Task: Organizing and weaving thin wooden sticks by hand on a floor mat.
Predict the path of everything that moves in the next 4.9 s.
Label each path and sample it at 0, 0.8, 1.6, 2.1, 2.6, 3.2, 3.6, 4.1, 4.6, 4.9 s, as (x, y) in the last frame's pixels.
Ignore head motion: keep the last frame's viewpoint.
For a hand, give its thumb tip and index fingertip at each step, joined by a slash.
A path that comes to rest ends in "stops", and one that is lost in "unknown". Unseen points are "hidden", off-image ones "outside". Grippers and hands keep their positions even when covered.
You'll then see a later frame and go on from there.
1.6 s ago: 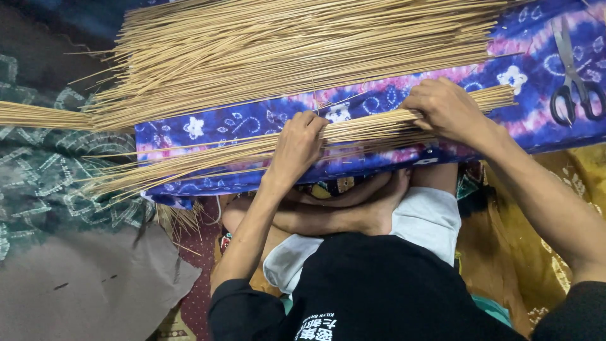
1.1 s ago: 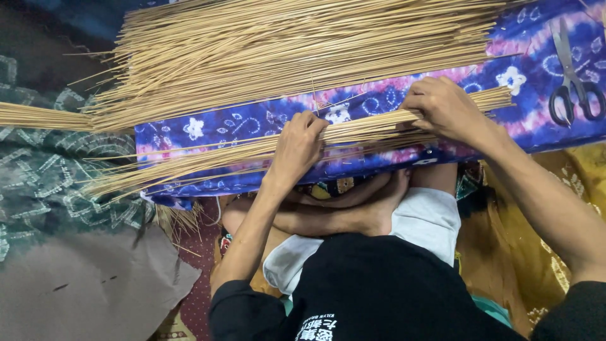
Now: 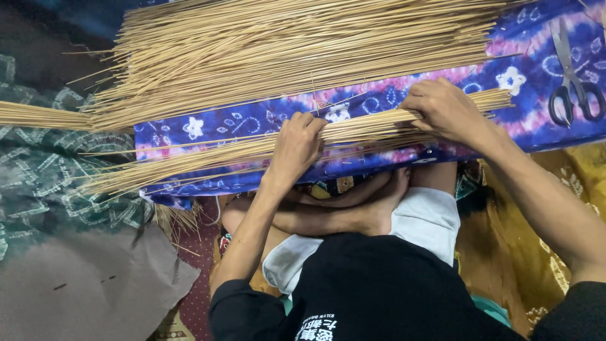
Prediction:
left hand: (317, 137)/(325, 126) (318, 137)/(320, 130) (318, 135)/(322, 127) (318, 135)/(323, 124) (316, 131)/(324, 120) (321, 128)/(325, 117) (319, 127)/(324, 116) (317, 124)/(323, 116) (310, 119)/(317, 121) (314, 125)/(322, 119)
right hand: (413, 122)/(411, 109) (412, 120)/(400, 110) (410, 123)/(396, 109) (416, 117)/(408, 105) (417, 113)/(413, 101) (415, 103)/(409, 96) (412, 97)/(409, 97) (417, 102)/(404, 97) (417, 103)/(404, 97) (417, 110)/(411, 100)

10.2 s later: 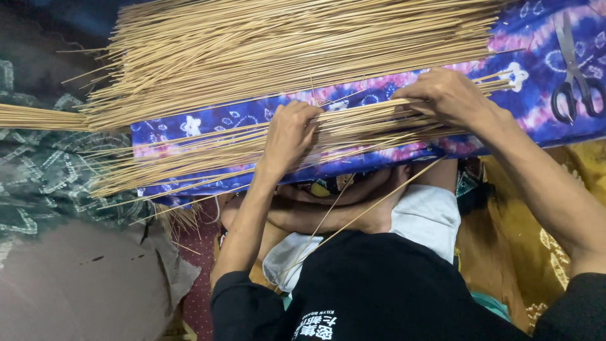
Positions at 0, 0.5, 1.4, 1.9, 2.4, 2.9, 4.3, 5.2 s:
right hand: (413, 103)/(403, 97) (412, 103)/(408, 100) (405, 102)/(399, 99) (402, 102)/(406, 99) (406, 95)/(401, 84) (407, 98)/(411, 97) (403, 103)/(406, 102) (403, 114)/(399, 103)

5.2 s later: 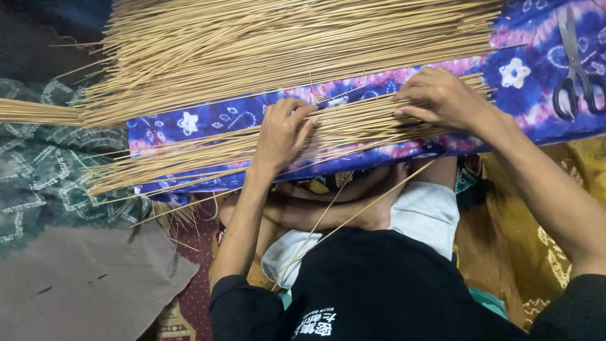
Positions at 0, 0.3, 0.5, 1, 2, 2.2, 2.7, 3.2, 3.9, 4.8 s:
single thin wooden stick: (328, 207) (328, 207) (328, 207) (325, 210) (270, 233) (288, 212) (300, 173) (340, 140) hidden hidden
single thin wooden stick: (341, 226) (341, 226) (341, 226) (336, 228) (269, 233) (286, 212) (298, 174) (338, 141) hidden hidden
left hand: (316, 119)/(314, 110) (310, 136)/(310, 135) (316, 190)/(310, 188) (319, 252)/(306, 236) (315, 213)/(314, 211) (310, 206)/(304, 209) (279, 181)/(269, 179) (286, 146)/(279, 146) (305, 166)/(287, 124) (293, 179)/(295, 129)
right hand: (403, 112)/(399, 101) (382, 143)/(381, 138) (366, 209)/(361, 199) (368, 205)/(368, 203) (354, 199)/(361, 195) (356, 194)/(370, 191) (397, 164)/(395, 149) (414, 117)/(422, 116) (414, 138)/(403, 96) (399, 134)/(392, 102)

